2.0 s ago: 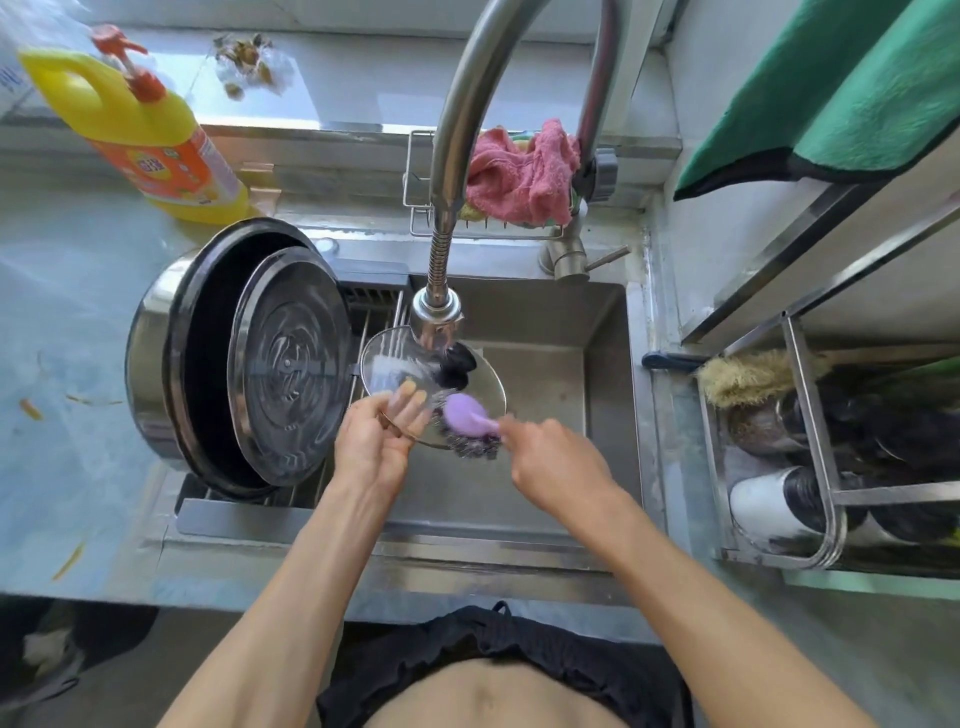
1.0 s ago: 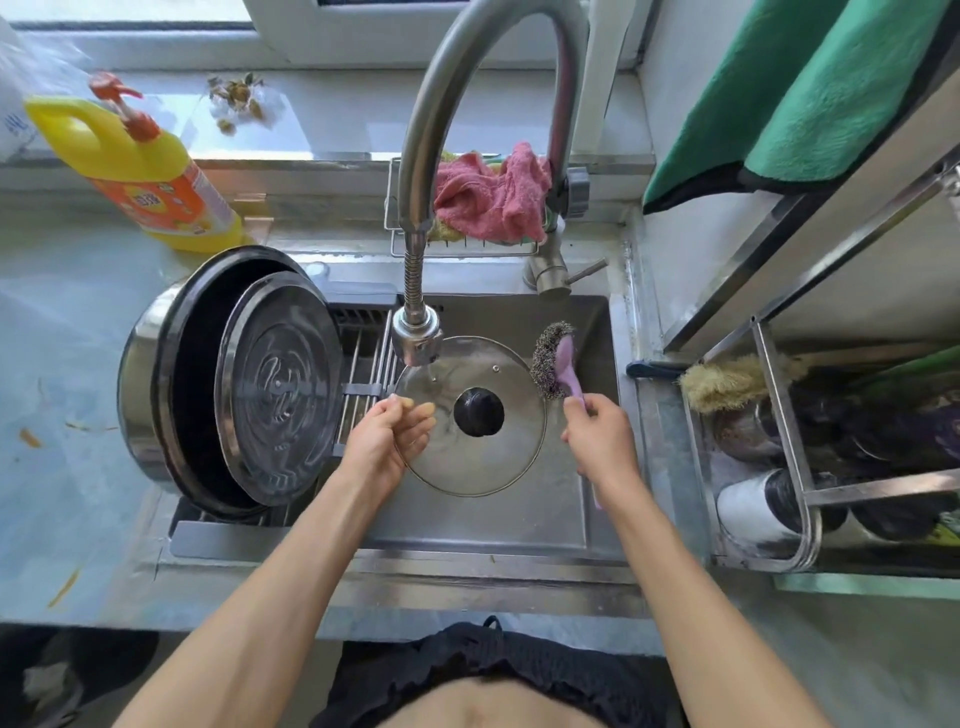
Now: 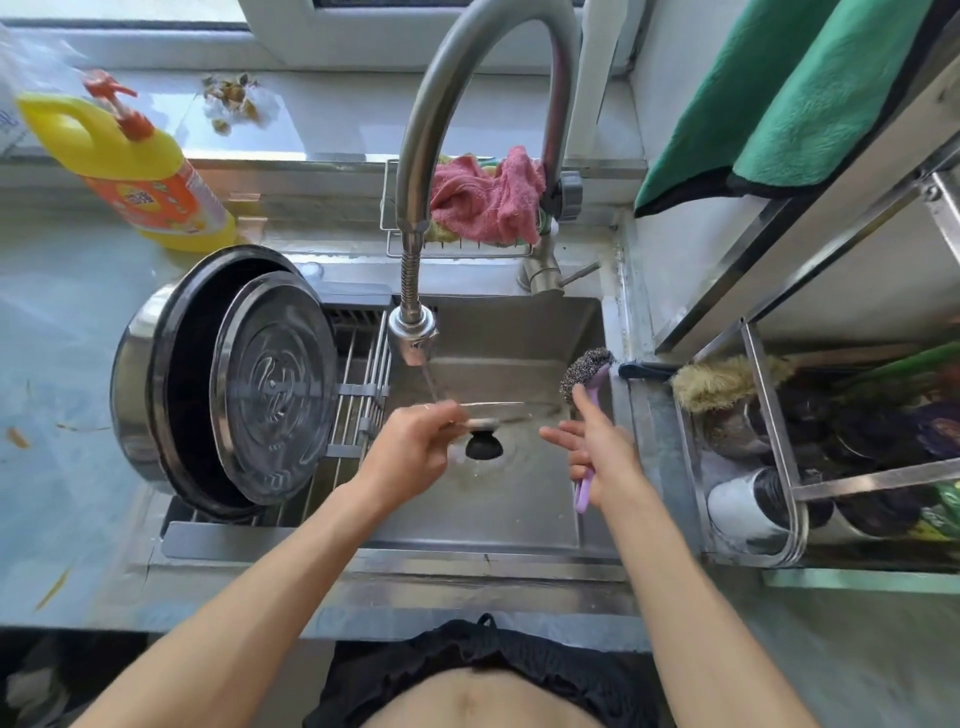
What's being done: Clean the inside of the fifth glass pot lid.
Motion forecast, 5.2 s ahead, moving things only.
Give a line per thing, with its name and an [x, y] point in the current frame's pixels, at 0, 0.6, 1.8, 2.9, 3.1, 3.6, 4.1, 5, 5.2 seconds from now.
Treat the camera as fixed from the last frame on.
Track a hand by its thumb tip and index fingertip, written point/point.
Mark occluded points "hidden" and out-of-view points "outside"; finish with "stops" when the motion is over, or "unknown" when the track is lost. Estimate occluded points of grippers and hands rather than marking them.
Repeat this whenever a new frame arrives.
glass pot lid with black knob: [483, 420] [465, 405] [466, 418] [449, 391] [463, 399] [461, 412] [468, 427] [459, 416] [457, 416]
purple-handled steel wool brush: [588, 402] [560, 410] [445, 389] [497, 374] [445, 402] [460, 425] [457, 395] [436, 417] [455, 416]
left hand: [448, 424]/[461, 427] [410, 423]/[374, 372] [417, 446]/[428, 396] [418, 434]/[403, 371] [425, 446]/[422, 385] [426, 449]/[418, 386] [424, 459]/[438, 400] [420, 457]/[425, 397] [420, 466]/[415, 400]
right hand: [568, 391]/[558, 421] [512, 442]/[520, 430] [490, 429]/[455, 380] [539, 417]/[511, 366] [490, 441]/[444, 396] [505, 464]/[460, 419] [502, 439]/[462, 386] [484, 460]/[440, 414] [504, 447]/[460, 408]

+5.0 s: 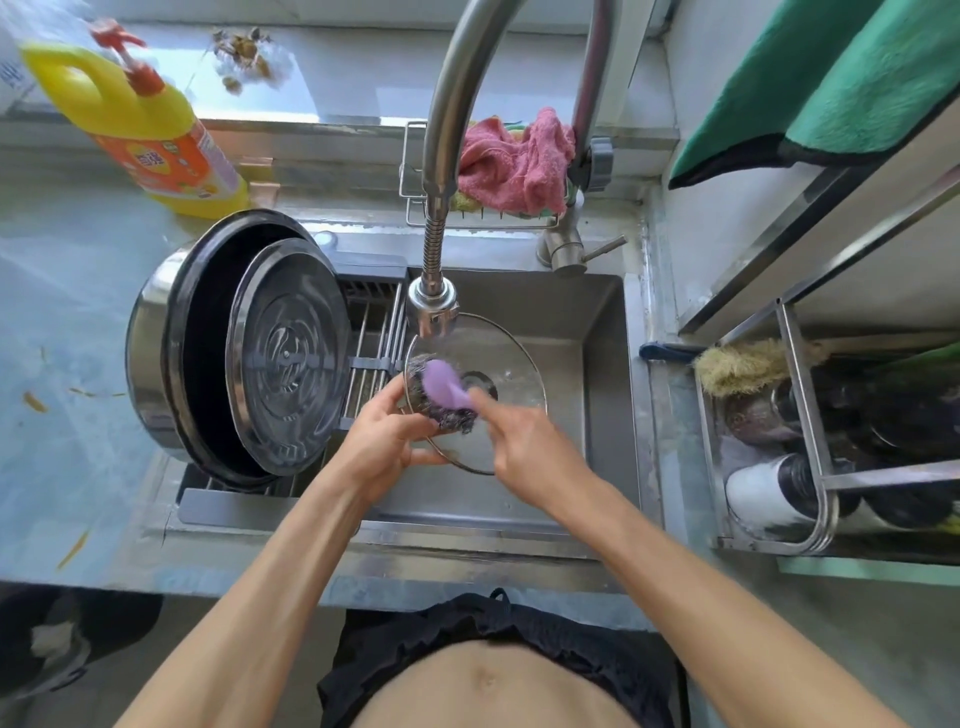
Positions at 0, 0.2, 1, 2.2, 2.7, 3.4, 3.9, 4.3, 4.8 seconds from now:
glass pot lid with black knob: [477, 393] [475, 393] [454, 374] [458, 387] [465, 408] [448, 400] [453, 360] [456, 355] [452, 363]
purple-handled steel wool brush: [454, 393] [473, 393] [514, 402] [491, 428] [507, 363] [539, 355] [559, 390] [535, 401] [568, 387]
left hand: [437, 433]/[442, 373] [436, 443]/[433, 376] [405, 388]/[402, 357] [400, 390]/[407, 369] [438, 385]/[450, 376] [408, 365]/[420, 361] [400, 379]/[403, 365] [452, 406]/[462, 387] [450, 425]/[449, 394]
right hand: [502, 438]/[458, 391] [522, 426]/[478, 385] [562, 440]/[521, 393] [550, 446]/[490, 418] [530, 383]/[508, 354] [568, 372]/[546, 375] [576, 406]/[555, 399] [563, 428]/[542, 398] [598, 408]/[583, 391]

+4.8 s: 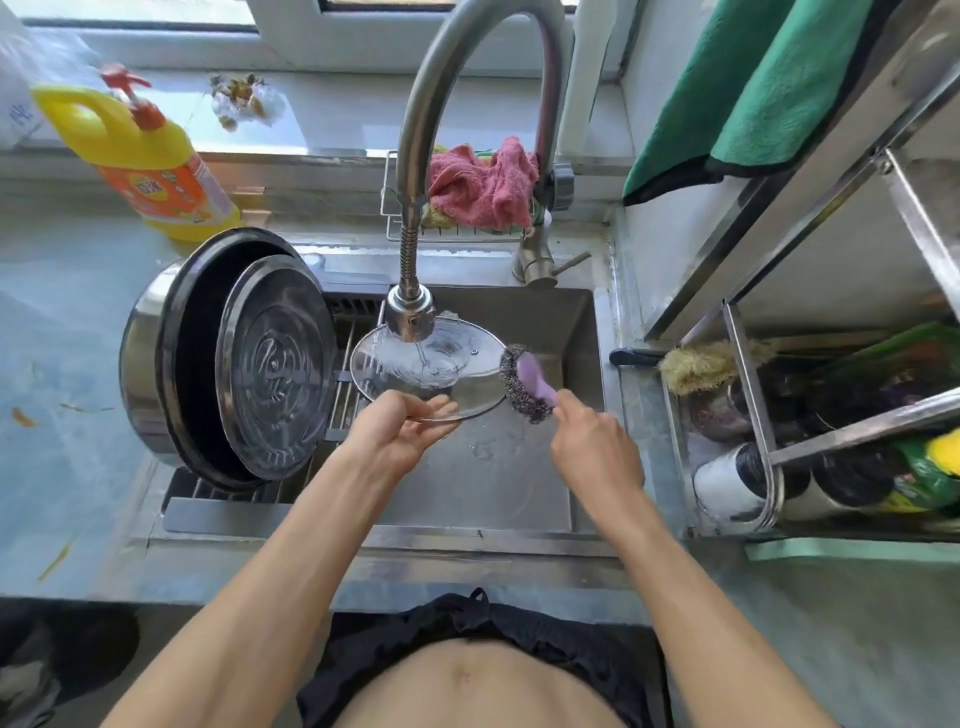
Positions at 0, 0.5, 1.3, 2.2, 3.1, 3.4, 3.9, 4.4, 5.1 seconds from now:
glass pot lid with black knob: [430, 369] [458, 382] [466, 365] [457, 406] [461, 387] [447, 383] [476, 391] [455, 399] [451, 389]
purple-handled steel wool brush: [538, 387] [550, 379] [547, 355] [538, 351] [556, 391] [538, 390] [560, 364] [548, 363] [550, 364]
left hand: [429, 427]/[428, 399] [444, 426]/[436, 413] [424, 397]/[414, 390] [402, 388]/[418, 386] [403, 378]/[406, 364] [389, 370]/[397, 355] [465, 404]/[455, 360] [448, 367]/[428, 381] [397, 369]/[408, 372]
right hand: [566, 406]/[553, 391] [512, 412]/[520, 398] [514, 379]/[518, 374] [517, 365]/[517, 385] [517, 394]/[518, 388] [501, 395]/[492, 388] [513, 377]/[530, 373] [499, 379]/[517, 376] [520, 389]/[524, 387]

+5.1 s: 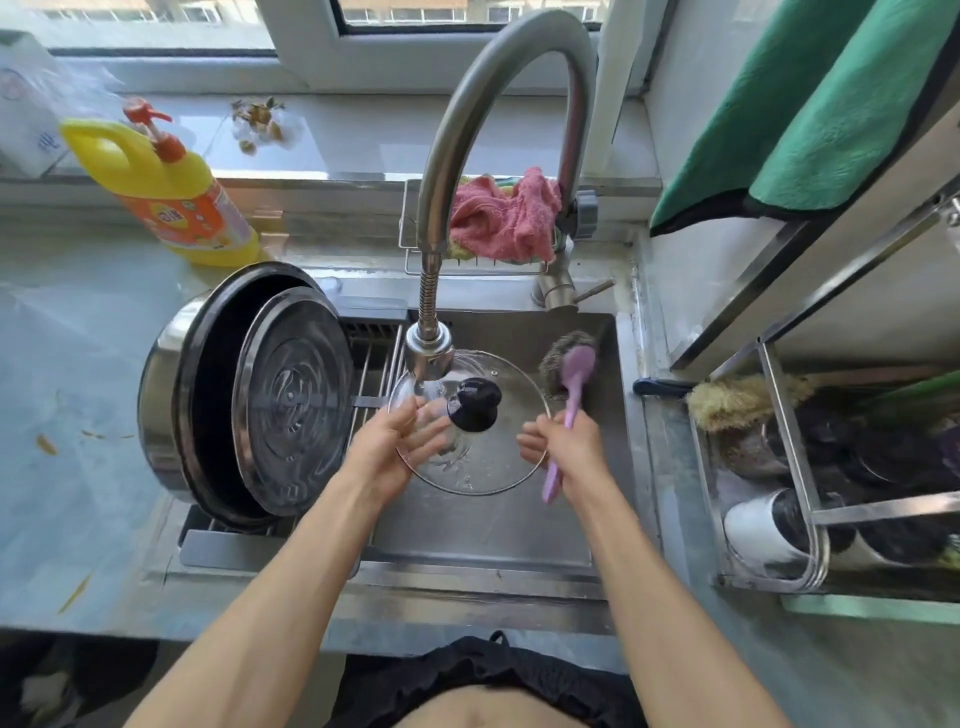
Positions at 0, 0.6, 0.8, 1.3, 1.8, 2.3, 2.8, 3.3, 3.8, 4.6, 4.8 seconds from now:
glass pot lid with black knob: [471, 422] [400, 386] [399, 387] [421, 407] [414, 401] [450, 415] [436, 425] [460, 407] [463, 421] [476, 418] [490, 429]
purple-handled steel wool brush: [573, 396] [485, 389] [469, 399] [482, 411] [478, 372] [561, 410] [546, 416] [571, 416] [578, 419] [593, 415] [594, 414]
left hand: [417, 401]/[427, 404] [405, 391]/[411, 381] [393, 393]/[402, 388] [390, 405]/[389, 401] [411, 396]/[418, 392] [396, 415]/[407, 408] [384, 432]/[398, 420] [405, 414]/[416, 406] [406, 421]/[418, 413] [435, 411]/[447, 408] [461, 437]/[476, 435]
right hand: [542, 421]/[546, 420] [507, 398]/[512, 411] [500, 407]/[501, 421] [501, 430]/[487, 454] [496, 383]/[500, 390] [561, 421]/[559, 448] [546, 431]/[552, 458] [563, 438]/[569, 462] [569, 443]/[573, 464] [581, 432]/[576, 452] [575, 407]/[567, 439]

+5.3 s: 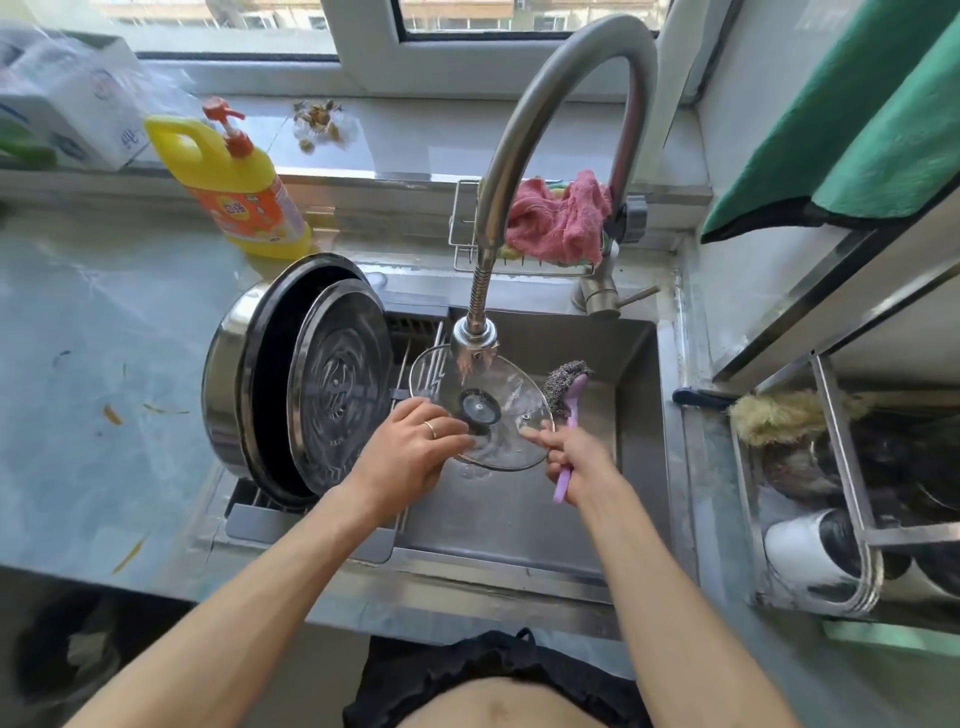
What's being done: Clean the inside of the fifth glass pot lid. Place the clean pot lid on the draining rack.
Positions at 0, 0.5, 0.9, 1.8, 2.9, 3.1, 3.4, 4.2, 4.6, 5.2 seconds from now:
glass pot lid with black knob: [480, 407] [516, 379] [521, 401] [509, 389] [510, 386] [504, 394] [513, 420] [496, 452] [515, 451] [566, 453]
purple-handled steel wool brush: [571, 413] [617, 389] [618, 392] [614, 381] [588, 341] [576, 325] [583, 330] [603, 427] [606, 439] [690, 470]
left hand: [441, 445]/[467, 442] [461, 454]/[477, 411] [453, 436]/[478, 414] [461, 432]/[454, 409] [471, 378]/[478, 372] [463, 388]/[472, 382] [468, 403]/[478, 388] [469, 422]/[477, 420] [478, 427]/[481, 427] [506, 442]/[509, 427]
right hand: [542, 443]/[544, 431] [568, 412]/[582, 406] [585, 421]/[581, 415] [565, 416]/[578, 407] [579, 329]/[625, 336] [569, 315]/[624, 311] [578, 316]/[605, 341] [633, 467]/[618, 439] [615, 467]/[619, 473] [703, 508]/[706, 516]

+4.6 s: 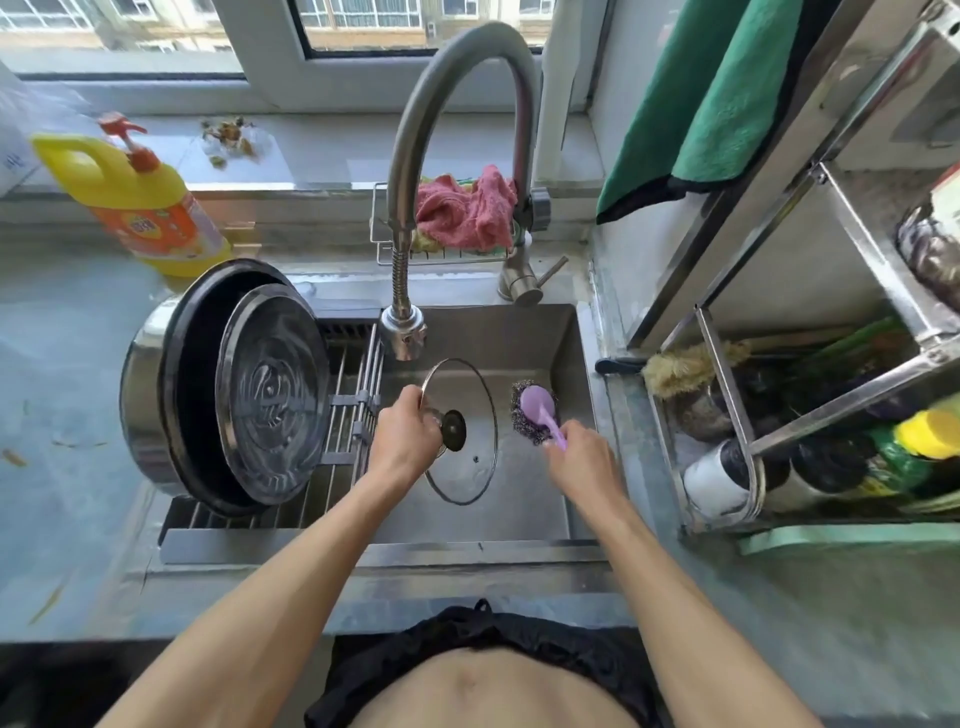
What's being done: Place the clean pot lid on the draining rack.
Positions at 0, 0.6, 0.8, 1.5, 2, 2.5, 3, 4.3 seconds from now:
glass pot lid with black knob: [458, 431] [505, 427] [497, 425] [465, 470] [369, 419] [297, 385] [305, 399] [281, 428]
purple-handled steel wool brush: [546, 417] [622, 434] [636, 427] [642, 468] stops
left hand: [421, 415]/[425, 415] [450, 426]/[452, 413] [443, 432]/[443, 419] [382, 415]/[390, 423] [267, 375]/[278, 354] [240, 355]/[250, 328] [243, 356]/[251, 332] [343, 364]/[365, 364]
right hand: [553, 437]/[558, 443] [633, 462]/[638, 471] [623, 468]/[633, 452] [497, 474]/[493, 471] [398, 401]/[396, 417] [332, 360]/[332, 373] [338, 375]/[339, 386] [438, 407]/[444, 401]

